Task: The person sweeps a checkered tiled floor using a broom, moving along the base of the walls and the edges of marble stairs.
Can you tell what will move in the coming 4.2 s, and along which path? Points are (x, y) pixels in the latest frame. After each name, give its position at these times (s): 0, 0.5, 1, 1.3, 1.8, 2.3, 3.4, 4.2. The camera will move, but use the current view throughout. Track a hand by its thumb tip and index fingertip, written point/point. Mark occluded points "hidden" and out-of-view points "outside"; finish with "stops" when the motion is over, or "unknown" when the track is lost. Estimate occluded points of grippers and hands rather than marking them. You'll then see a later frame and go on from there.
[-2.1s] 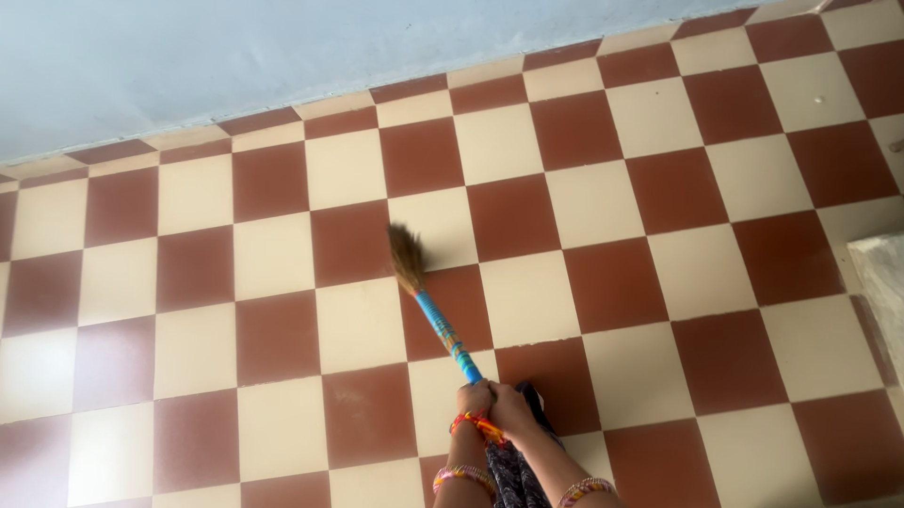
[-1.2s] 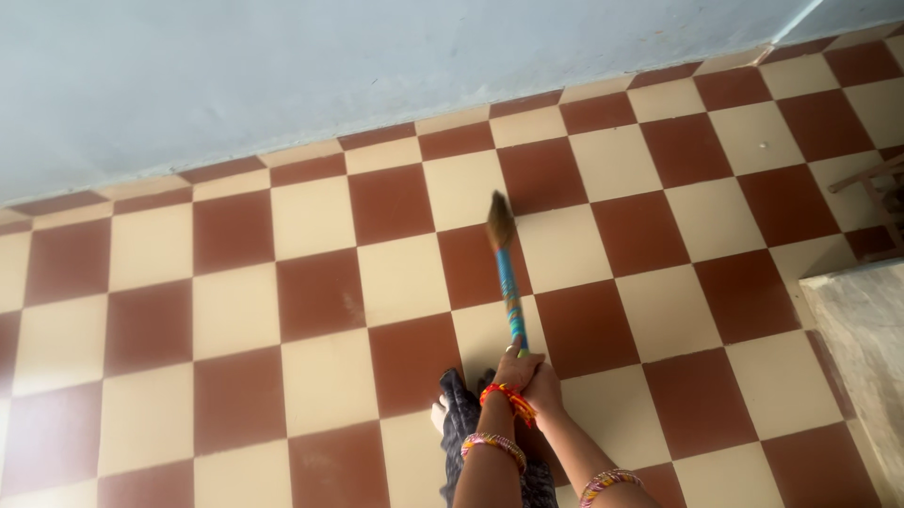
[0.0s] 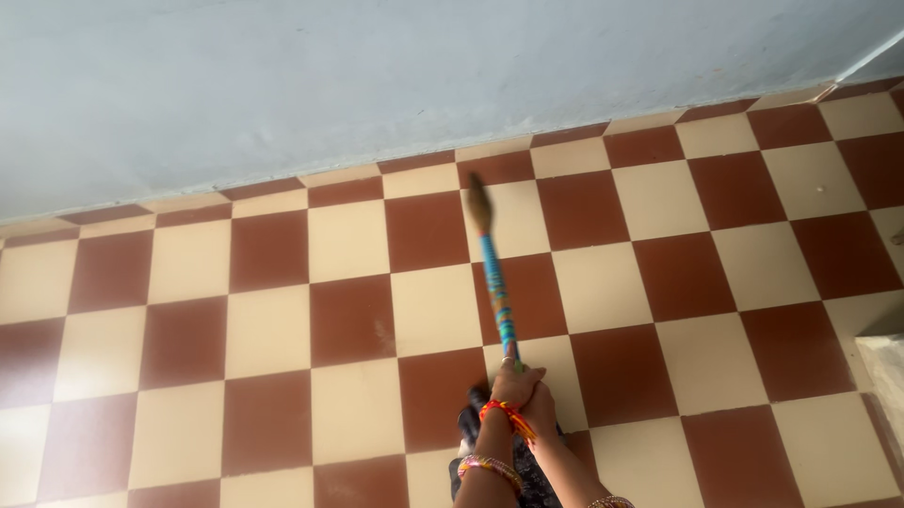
grass broom with blue handle: (496, 279) (487, 292) (402, 309) (440, 257) (507, 240) (393, 264) (420, 224) (354, 232)
left hand: (543, 371)/(511, 351) (537, 368)/(508, 358) (480, 355)/(445, 359) (506, 324)/(471, 316) (547, 312)/(511, 298) (464, 298)/(433, 310) (474, 275)/(445, 280) (440, 266)/(409, 282)
right hand: (506, 385)/(510, 372) (516, 378)/(514, 379) (470, 372)/(472, 380) (493, 339)/(491, 339) (529, 319)/(522, 322) (450, 315)/(460, 324) (459, 297)/(467, 297) (425, 285)/(427, 276)

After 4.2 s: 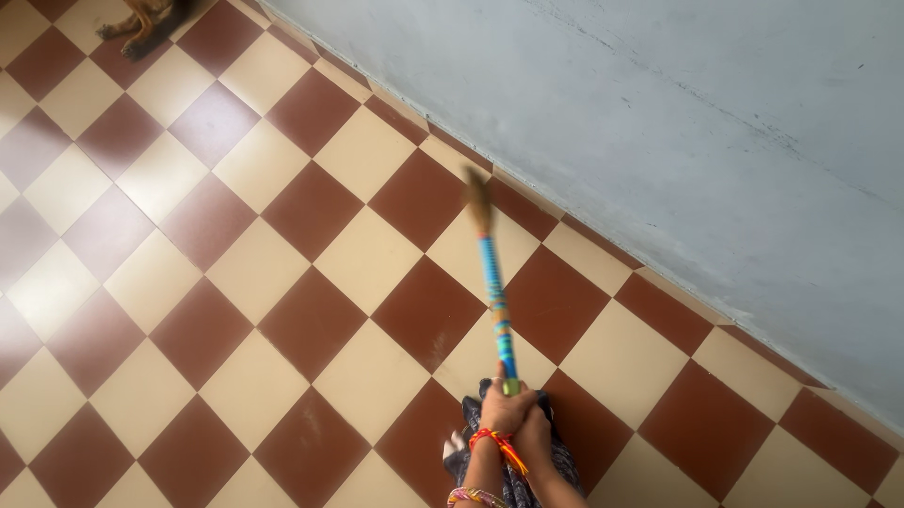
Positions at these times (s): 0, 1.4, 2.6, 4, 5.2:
grass broom with blue handle: (494, 288) (510, 349) (457, 317) (400, 268) (367, 231)
left hand: (532, 393)/(497, 366) (507, 455)/(487, 419) (479, 405)/(456, 380) (468, 294)/(447, 305) (436, 251)/(418, 265)
right hand: (505, 400)/(514, 386) (483, 451)/(485, 449) (467, 394)/(457, 394) (474, 320)/(482, 321) (443, 279)/(456, 279)

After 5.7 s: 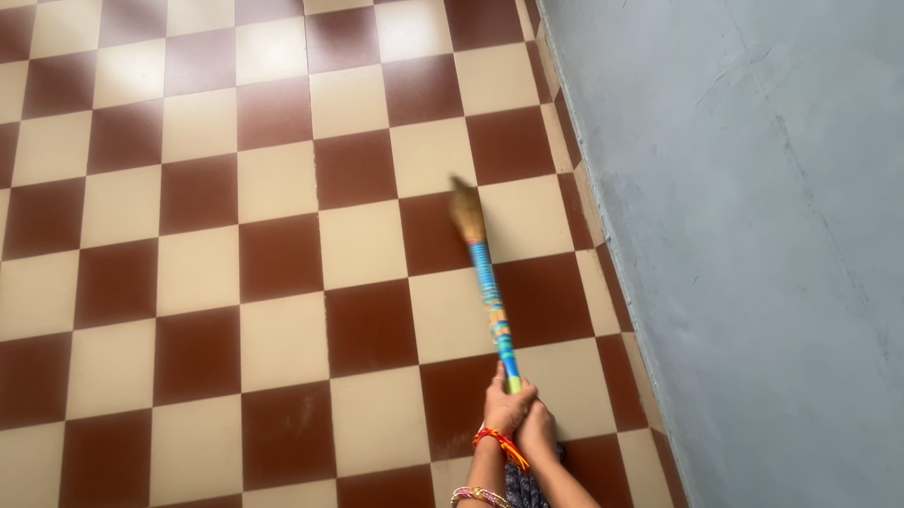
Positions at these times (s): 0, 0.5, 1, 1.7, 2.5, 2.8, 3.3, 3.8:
grass broom with blue handle: (489, 289) (537, 294) (440, 253) (451, 348) (434, 247) (403, 332) (401, 354) (385, 276)
left hand: (534, 384)/(501, 360) (561, 380)/(532, 359) (513, 289)/(487, 292) (525, 312)/(500, 344) (519, 276)/(488, 282) (496, 313)/(468, 334) (483, 329)/(467, 344) (465, 294)/(441, 301)
right hand: (523, 392)/(519, 399) (539, 386)/(536, 390) (504, 319)/(512, 323) (538, 345)/(528, 334) (515, 304)/(524, 300) (507, 343)/(507, 335) (496, 359)/(499, 351) (463, 320)/(475, 317)

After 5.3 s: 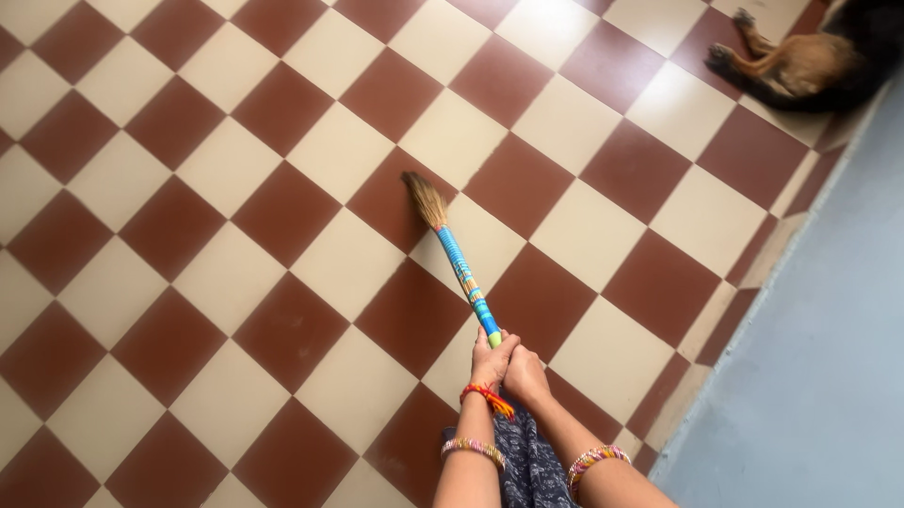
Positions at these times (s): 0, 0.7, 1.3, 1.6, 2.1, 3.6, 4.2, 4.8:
grass broom with blue handle: (459, 264) (357, 348) (405, 244) (383, 233) (325, 309) (278, 263) (330, 167) (209, 201)
left hand: (514, 337)/(491, 323) (444, 357)/(416, 364) (466, 304)/(453, 301) (444, 300)/(426, 291) (410, 313)/(394, 323) (357, 264)/(354, 272) (374, 218)/(376, 217) unknown
right hand: (495, 353)/(505, 352) (439, 390)/(434, 368) (444, 326)/(460, 316) (426, 322)/(439, 321) (406, 347)/(412, 336) (339, 279)/(350, 275) (355, 221)/(372, 217) (267, 228)/(269, 232)

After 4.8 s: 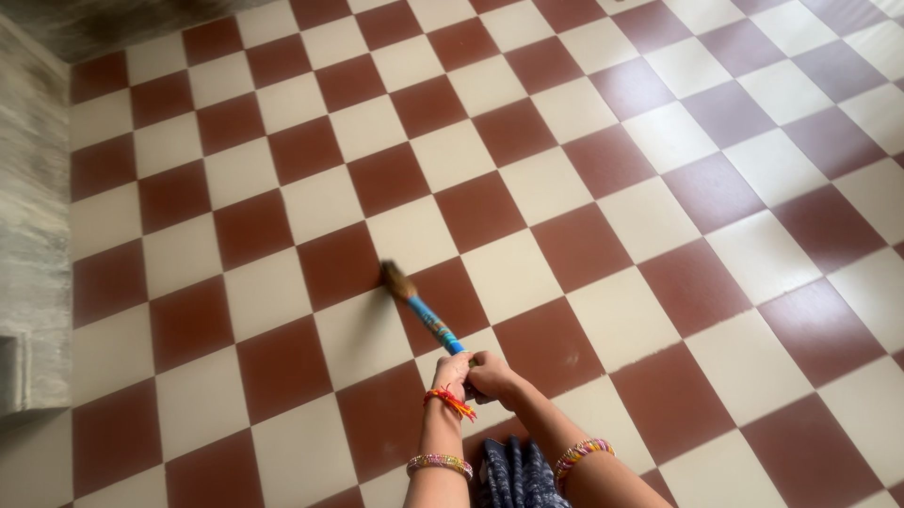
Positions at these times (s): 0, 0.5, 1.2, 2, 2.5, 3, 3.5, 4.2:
grass broom with blue handle: (429, 319) (464, 307) (465, 260) (456, 261) (446, 208) (364, 262) (412, 211) (360, 194)
right hand: (466, 372)/(463, 373) (500, 370)/(497, 366) (499, 330)/(501, 322) (484, 328)/(485, 329) (465, 274)/(468, 268) (414, 288)/(412, 293) (439, 259)/(444, 259) (400, 228)/(404, 228)

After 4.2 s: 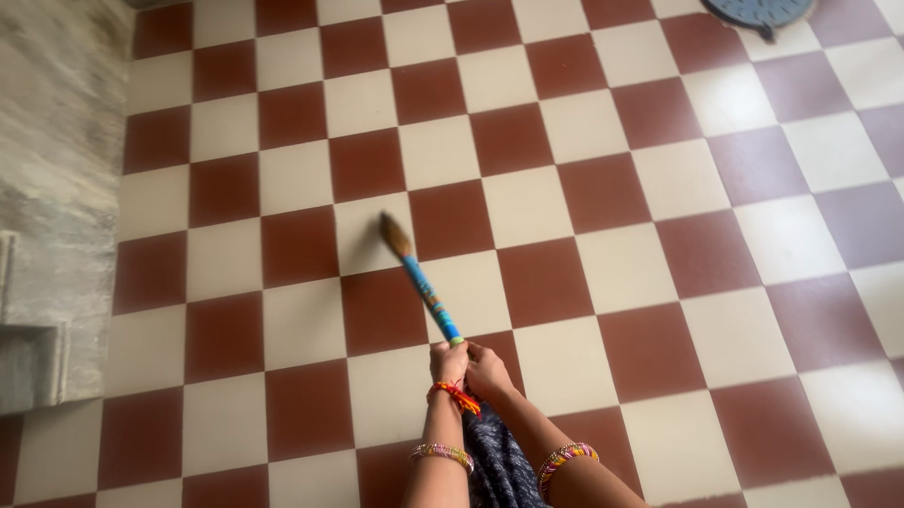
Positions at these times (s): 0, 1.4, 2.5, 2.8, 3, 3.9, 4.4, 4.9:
grass broom with blue handle: (422, 286) (460, 219) (483, 186) (451, 168) (402, 168) (420, 139) (412, 120) (364, 134)
left hand: (467, 340)/(464, 347) (481, 294)/(479, 297) (495, 252)/(491, 256) (471, 235)/(469, 240) (441, 227)/(440, 232) (446, 197)/(444, 205) (434, 183)/(435, 189) (410, 168)/(410, 179)
right hand: (462, 354)/(465, 343) (467, 301)/(479, 292) (480, 244)/(488, 248) (460, 239)/(470, 233) (432, 230)/(434, 225) (428, 188)/(434, 195) (421, 180)/(431, 177) (403, 163)/(405, 168)

